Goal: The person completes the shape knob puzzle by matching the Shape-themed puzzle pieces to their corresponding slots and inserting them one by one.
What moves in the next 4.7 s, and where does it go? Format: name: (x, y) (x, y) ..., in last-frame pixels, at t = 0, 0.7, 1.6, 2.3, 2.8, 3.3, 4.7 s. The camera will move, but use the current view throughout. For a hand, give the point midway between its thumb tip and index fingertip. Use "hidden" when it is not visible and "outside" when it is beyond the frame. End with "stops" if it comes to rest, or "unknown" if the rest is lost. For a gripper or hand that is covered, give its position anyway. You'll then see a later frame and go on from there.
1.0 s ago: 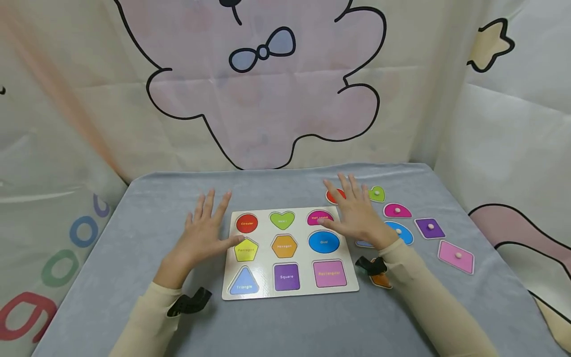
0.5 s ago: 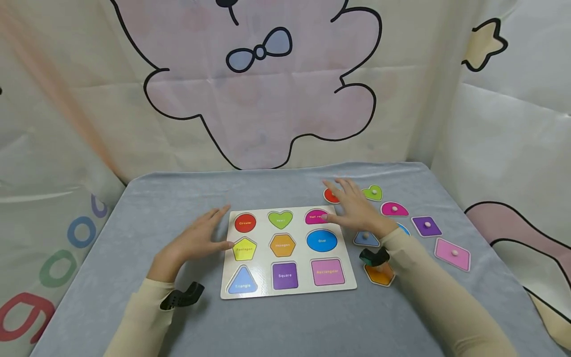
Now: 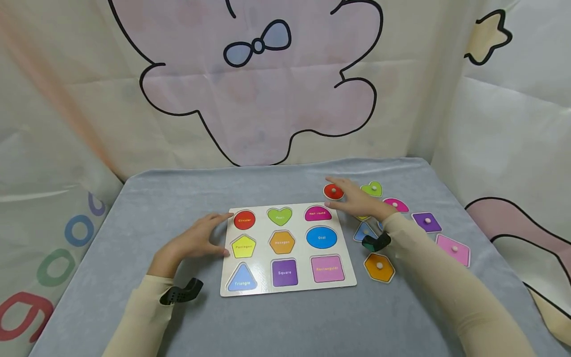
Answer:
red circle puzzle piece: (334, 191) (334, 191) (333, 191) (330, 188) (320, 188) (310, 190) (278, 203)
right hand: (331, 192) (335, 190) (338, 192) (336, 188) (326, 188) (316, 189) (283, 204)

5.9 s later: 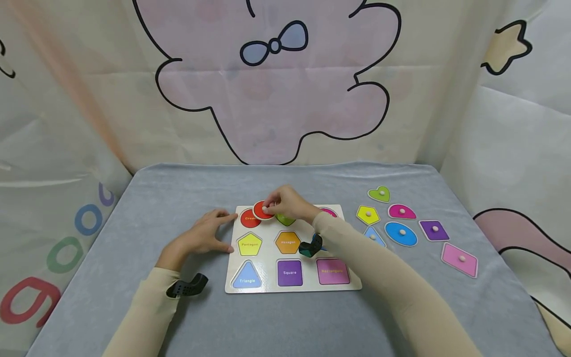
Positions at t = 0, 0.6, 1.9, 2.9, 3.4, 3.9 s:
red circle puzzle piece: (264, 210) (254, 215) stops
right hand: (267, 211) (257, 216) (252, 220) (281, 202) (293, 196) (318, 192)

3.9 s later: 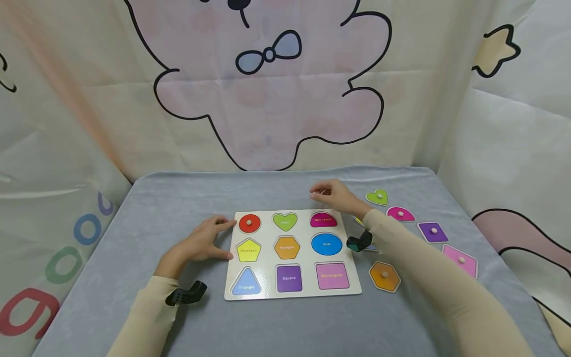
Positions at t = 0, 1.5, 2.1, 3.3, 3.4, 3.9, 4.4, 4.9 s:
green heart puzzle piece: (377, 198) (377, 198) (377, 199) (377, 198) (376, 199) (371, 197) (361, 195) (353, 198)
right hand: (315, 196) (370, 189) (383, 195) (385, 196) (385, 196) (380, 195) (370, 193) (361, 196)

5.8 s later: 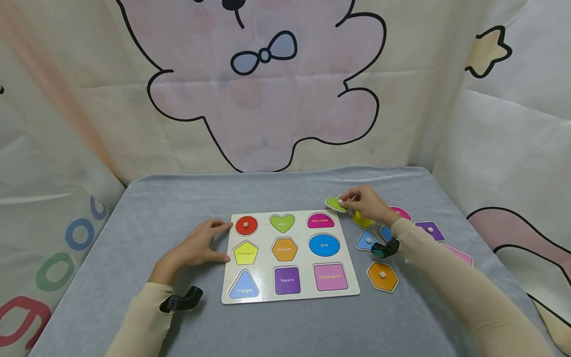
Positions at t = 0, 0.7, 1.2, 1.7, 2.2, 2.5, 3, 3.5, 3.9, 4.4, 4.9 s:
green heart puzzle piece: (336, 204) (326, 205) (317, 208) (307, 210) (296, 214) (288, 217) (282, 221) stops
right hand: (345, 203) (335, 205) (324, 208) (315, 209) (302, 213) (295, 217) (288, 221) stops

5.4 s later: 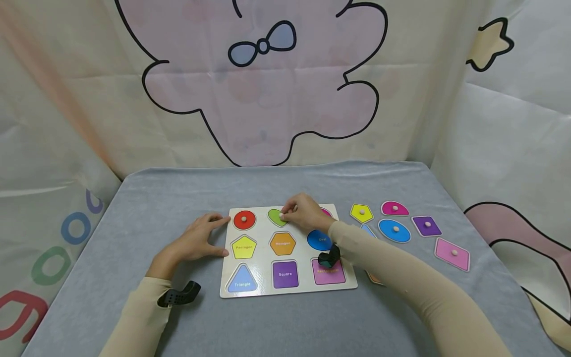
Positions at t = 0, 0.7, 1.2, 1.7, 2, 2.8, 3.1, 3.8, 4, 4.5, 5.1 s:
right hand: (284, 217) (283, 217) (287, 216) (296, 210) (301, 209) (323, 206) (334, 206) (351, 203) (358, 202) (372, 203) (386, 199)

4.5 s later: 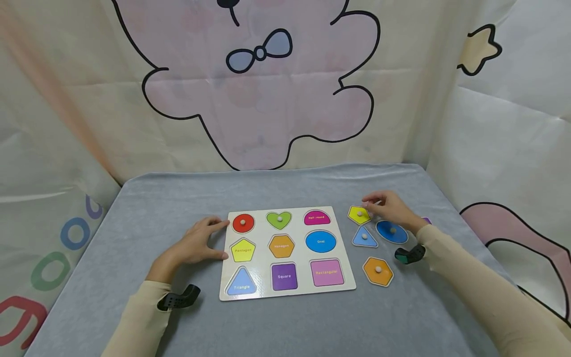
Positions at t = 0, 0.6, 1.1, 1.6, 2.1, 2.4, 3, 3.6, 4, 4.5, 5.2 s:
magenta semicircle puzzle piece: (391, 209) (391, 209) (391, 209) (390, 209) (390, 209) (389, 206) (382, 201) (370, 198) (362, 198) (352, 196) (336, 201)
right hand: (368, 205) (383, 201) (393, 206) (396, 211) (396, 210) (396, 207) (389, 203) (376, 199) (369, 199) (358, 197) (343, 203)

